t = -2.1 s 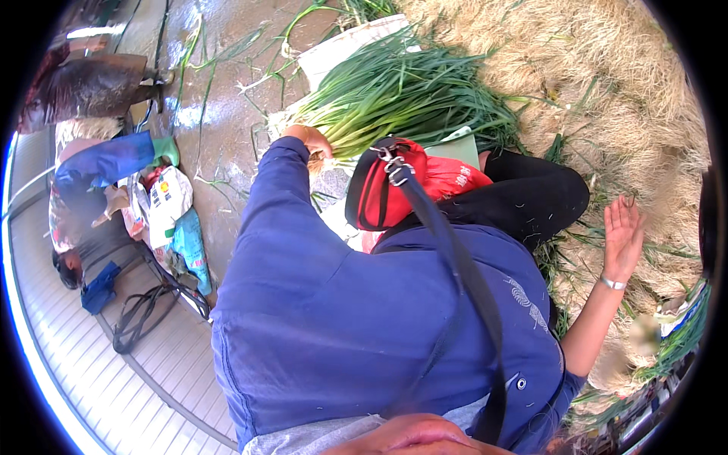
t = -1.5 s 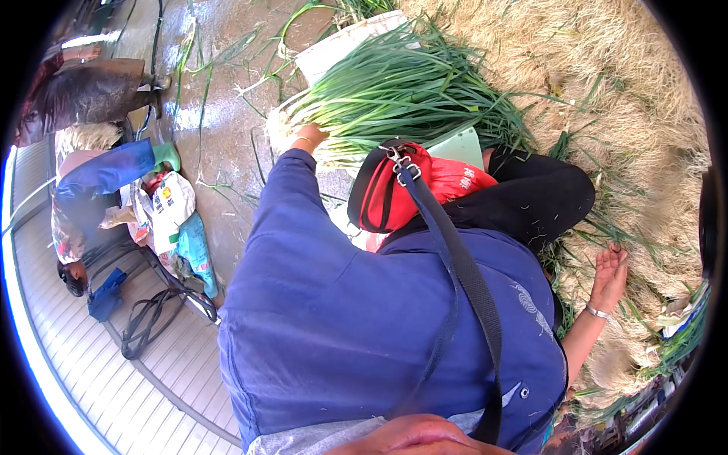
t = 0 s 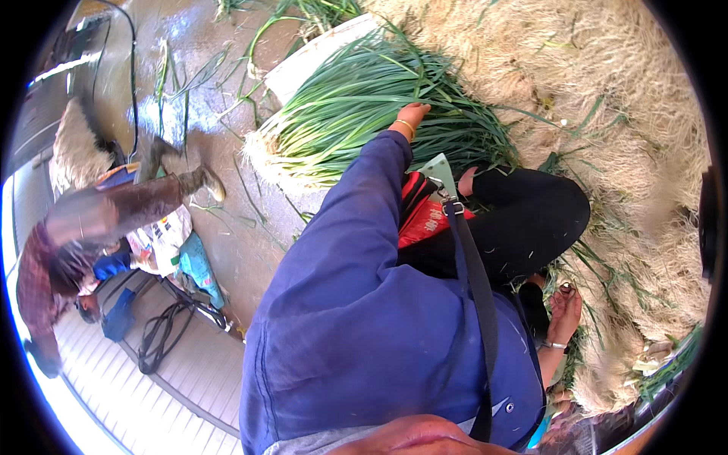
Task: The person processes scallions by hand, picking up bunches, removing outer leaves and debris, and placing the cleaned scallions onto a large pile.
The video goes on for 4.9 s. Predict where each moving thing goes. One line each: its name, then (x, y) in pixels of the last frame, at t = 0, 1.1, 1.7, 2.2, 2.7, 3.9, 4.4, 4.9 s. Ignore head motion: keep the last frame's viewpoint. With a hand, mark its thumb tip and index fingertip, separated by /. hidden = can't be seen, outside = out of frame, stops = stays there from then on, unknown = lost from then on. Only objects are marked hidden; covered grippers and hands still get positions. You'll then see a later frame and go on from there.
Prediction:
scallion bunch with roots: hidden hidden (650, 397) (635, 401) (612, 377) (593, 360) (600, 362) (605, 352)
left hand: (429, 104)/(423, 103) (536, 349)/(554, 333) (565, 344)/(567, 333) (620, 384)/(632, 373) (571, 361)/(574, 354) (540, 359)/(550, 355) (562, 349)/(569, 343) (567, 350)/(569, 346)
right hand: (574, 293)/(571, 287) (539, 322)/(550, 314) (631, 387)/(634, 383) (599, 389)/(604, 388) (591, 387)/(606, 366) (522, 365)/(525, 356) (575, 366)/(572, 357) (536, 337)/(551, 336)

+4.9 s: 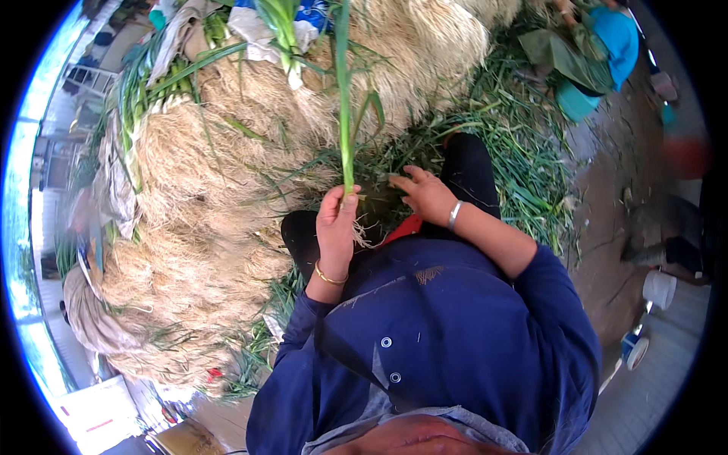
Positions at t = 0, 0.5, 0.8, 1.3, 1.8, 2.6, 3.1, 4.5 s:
scallion bunch with roots: (345, 119) (330, 111) (338, 103) (302, 132) (85, 131) (311, 122) (322, 129) (337, 141)
left hand: (351, 195)/(355, 186) (342, 202)/(334, 185) (338, 198)/(325, 177) (337, 199)/(360, 190) (107, 168)/(127, 138) (333, 178)/(328, 168) (352, 189)/(352, 183) (362, 199)/(345, 176)
right hand: (408, 193)/(398, 178) (372, 217)/(378, 215) (377, 192)/(371, 165) (363, 227)/(366, 222) (306, 94)/(309, 60) (381, 178)/(379, 182) (346, 144)/(344, 142) (392, 193)/(399, 179)

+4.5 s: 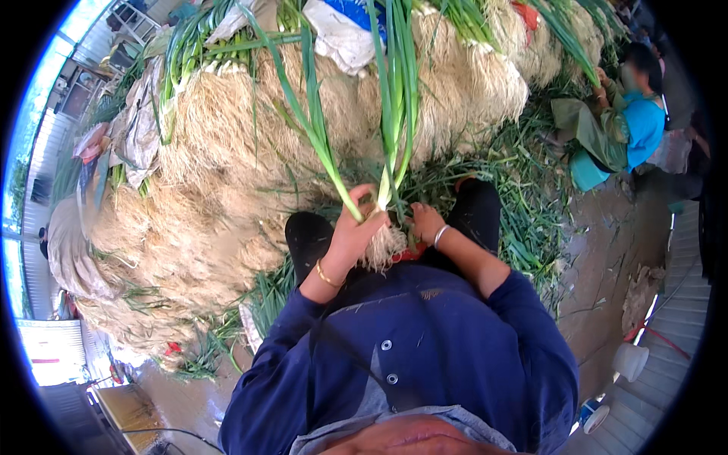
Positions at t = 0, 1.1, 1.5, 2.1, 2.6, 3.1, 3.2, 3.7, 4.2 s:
scallion bunch with roots: (375, 154) (79, 131) (260, 123) (229, 139) (266, 137) (275, 150) (271, 151) (276, 155) (287, 158)
right hand: (404, 217)/(413, 206) (430, 186)/(433, 162) (502, 54)/(499, 57) (356, 83)/(352, 45) (340, 205)/(328, 193) (351, 146)/(355, 134) (357, 146)/(360, 131) (327, 176)/(330, 177) (396, 187)/(390, 188)

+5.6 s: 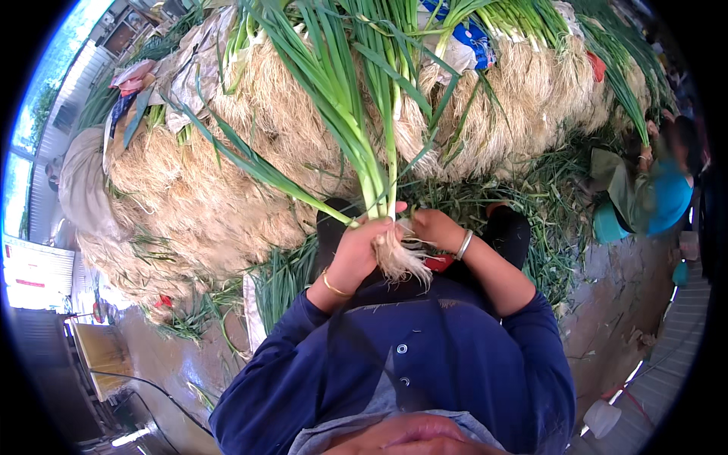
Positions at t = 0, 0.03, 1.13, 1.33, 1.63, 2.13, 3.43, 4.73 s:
scallion bunch with roots: (362, 154) (361, 151) (284, 110) (329, 105) (359, 110) (376, 103) (389, 107) (377, 127)
thin single scallion: hidden hidden (565, 166) (523, 162) (426, 156) (649, 202) hidden hidden
left hand: (383, 216)/(394, 205) (381, 217)/(394, 208) (307, 174)/(317, 162) (358, 155)/(366, 146) (411, 169)/(411, 155) (421, 170)/(416, 159) (386, 188)/(412, 169) (402, 200)/(400, 182)
right hand: (415, 232)/(415, 233) (423, 234)/(425, 233) (571, 197)/(568, 197) (521, 168)/(506, 165) (430, 169)/(421, 153) (675, 189)/(670, 176) (424, 101)/(419, 117) (460, 131)/(450, 134)

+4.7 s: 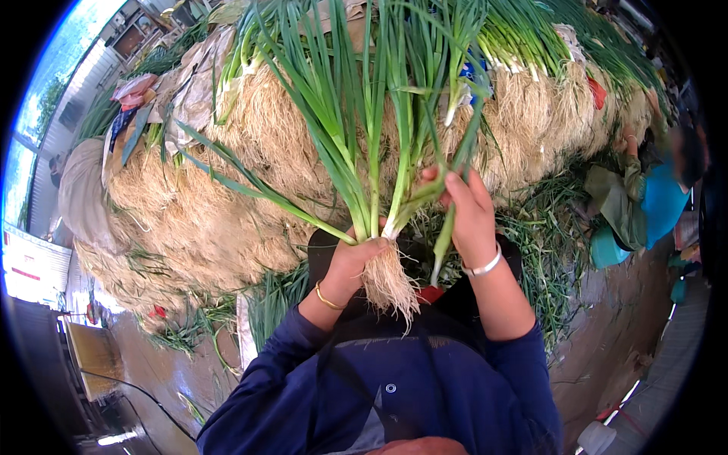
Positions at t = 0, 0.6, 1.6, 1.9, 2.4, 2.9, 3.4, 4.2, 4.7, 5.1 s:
scallion bunch with roots: (366, 165) (328, 153) (385, 155) (385, 157) (363, 142) (392, 155) (393, 165) (341, 78) (369, 80) (395, 98)
left hand: (388, 241)/(388, 222) (306, 246)/(360, 189) (391, 234)/(410, 219) (384, 228)/(407, 214) (369, 229)/(392, 203) (394, 243)/(414, 231) (399, 232)/(418, 215) (316, 189)/(389, 168) (380, 169)/(420, 154) (420, 169)/(447, 162)
right hand: (449, 174)/(439, 176) (571, 279)/(574, 280) (434, 197)/(436, 189) (500, 277)/(496, 273) (464, 205)/(464, 192) (420, 175)/(420, 174) (581, 289)/(565, 286) (520, 217)/(538, 184) (509, 102)/(517, 91) (488, 202)/(494, 175)

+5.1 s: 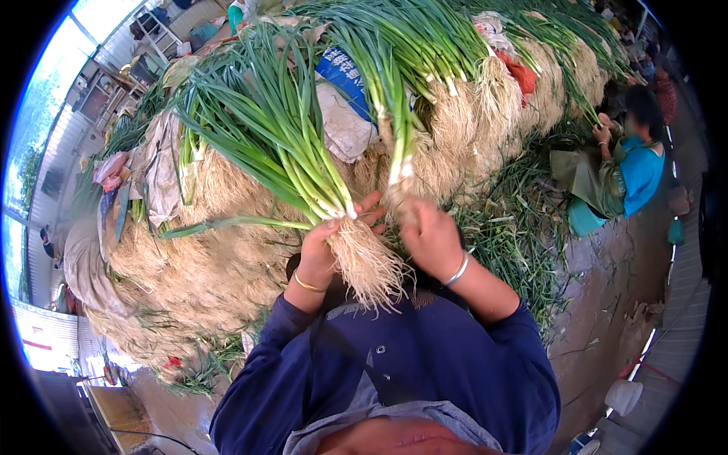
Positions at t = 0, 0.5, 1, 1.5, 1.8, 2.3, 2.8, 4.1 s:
scallion bunch with roots: (305, 165) (286, 205) (323, 201) (333, 202) (338, 204) (333, 201) (336, 202) (345, 205)
left hand: (334, 218)/(360, 204) (303, 274)/(330, 249) (328, 268)/(351, 248) (352, 261)/(366, 246) (347, 262)/(364, 245) (352, 261)/(368, 246) (363, 258)/(378, 245) (370, 260)/(381, 245)
right hand: (404, 227)/(404, 204) (363, 303)/(342, 286) (408, 156)/(390, 164) (421, 261)/(420, 274) (468, 250)/(480, 234) (409, 224)/(413, 224) (423, 209)/(426, 206) (492, 228)/(488, 246)

